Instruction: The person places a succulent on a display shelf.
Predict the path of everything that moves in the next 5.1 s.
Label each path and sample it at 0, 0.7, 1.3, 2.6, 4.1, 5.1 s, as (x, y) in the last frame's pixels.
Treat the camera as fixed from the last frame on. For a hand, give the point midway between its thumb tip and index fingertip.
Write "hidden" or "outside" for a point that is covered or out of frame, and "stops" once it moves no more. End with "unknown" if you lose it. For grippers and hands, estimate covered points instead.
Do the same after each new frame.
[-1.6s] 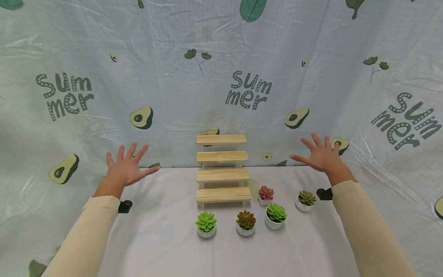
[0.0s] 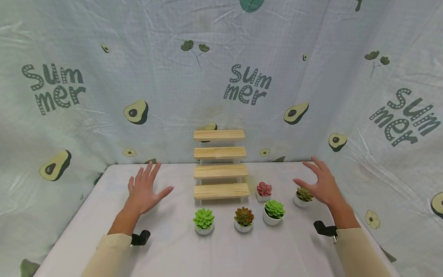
olive-green succulent in small round white pot: (303, 197) (303, 197) (303, 197) (303, 196) (298, 188) (271, 157)
left hand: (163, 174) (174, 181) (190, 186) (195, 188) stops
right hand: (297, 171) (302, 186) (305, 190) (299, 197) (292, 187) (267, 158)

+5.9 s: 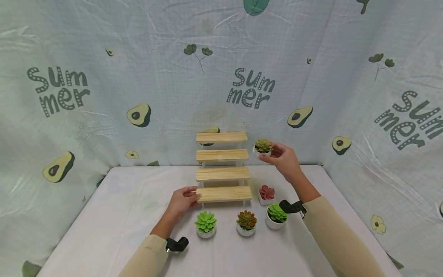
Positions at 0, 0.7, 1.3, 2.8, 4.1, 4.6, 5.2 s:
olive-green succulent in small round white pot: (262, 148) (248, 139) (240, 132) (227, 129) stops
right hand: (258, 150) (244, 142) (236, 134) (223, 131) (225, 132) (241, 138) (254, 169)

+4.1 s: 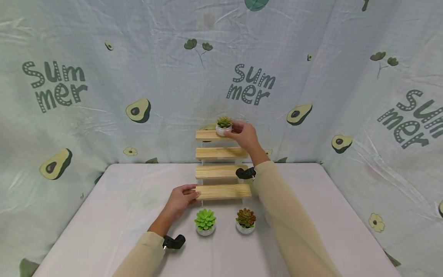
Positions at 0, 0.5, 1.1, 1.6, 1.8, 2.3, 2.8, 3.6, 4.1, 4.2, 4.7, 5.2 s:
green succulent in larger round white pot: (275, 215) (275, 215) (275, 215) (275, 215) (275, 215) (275, 215) (276, 214) (275, 215) (274, 213) (273, 211) (269, 205) (261, 194)
right hand: (225, 128) (240, 135) (253, 166) (260, 185) (266, 191) (272, 202) (270, 209) (271, 211) (269, 209) (268, 208) (263, 202) (257, 192)

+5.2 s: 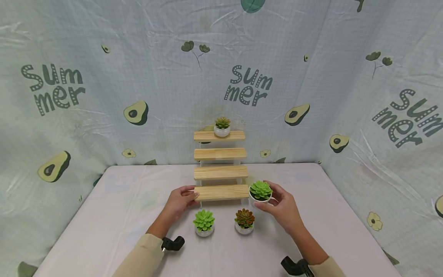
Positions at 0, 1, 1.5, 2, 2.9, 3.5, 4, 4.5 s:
green succulent in larger round white pot: (260, 194) (246, 178) (239, 170) (235, 161) (229, 151) (226, 145) stops
right hand: (255, 192) (243, 176) (238, 168) (233, 158) (227, 148) (224, 143) stops

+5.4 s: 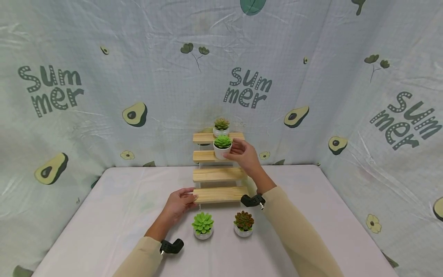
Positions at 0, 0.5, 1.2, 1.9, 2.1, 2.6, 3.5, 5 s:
right hand: (226, 146) (237, 155) (253, 173) (263, 187) (265, 188) (263, 192) (259, 194) (260, 195)

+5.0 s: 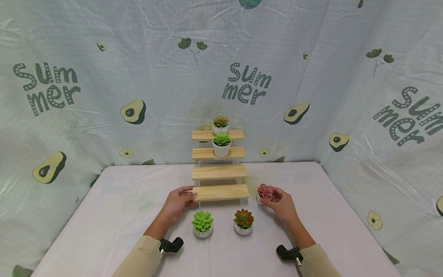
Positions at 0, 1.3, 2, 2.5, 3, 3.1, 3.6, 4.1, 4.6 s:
pink succulent in square white pot: (265, 194) (260, 184) (250, 178) (244, 173) (237, 171) (236, 171) (232, 169) (226, 166) (222, 165)
right hand: (260, 192) (255, 185) (245, 178) (239, 174) (232, 171) (231, 171) (226, 169) (221, 166) (217, 165)

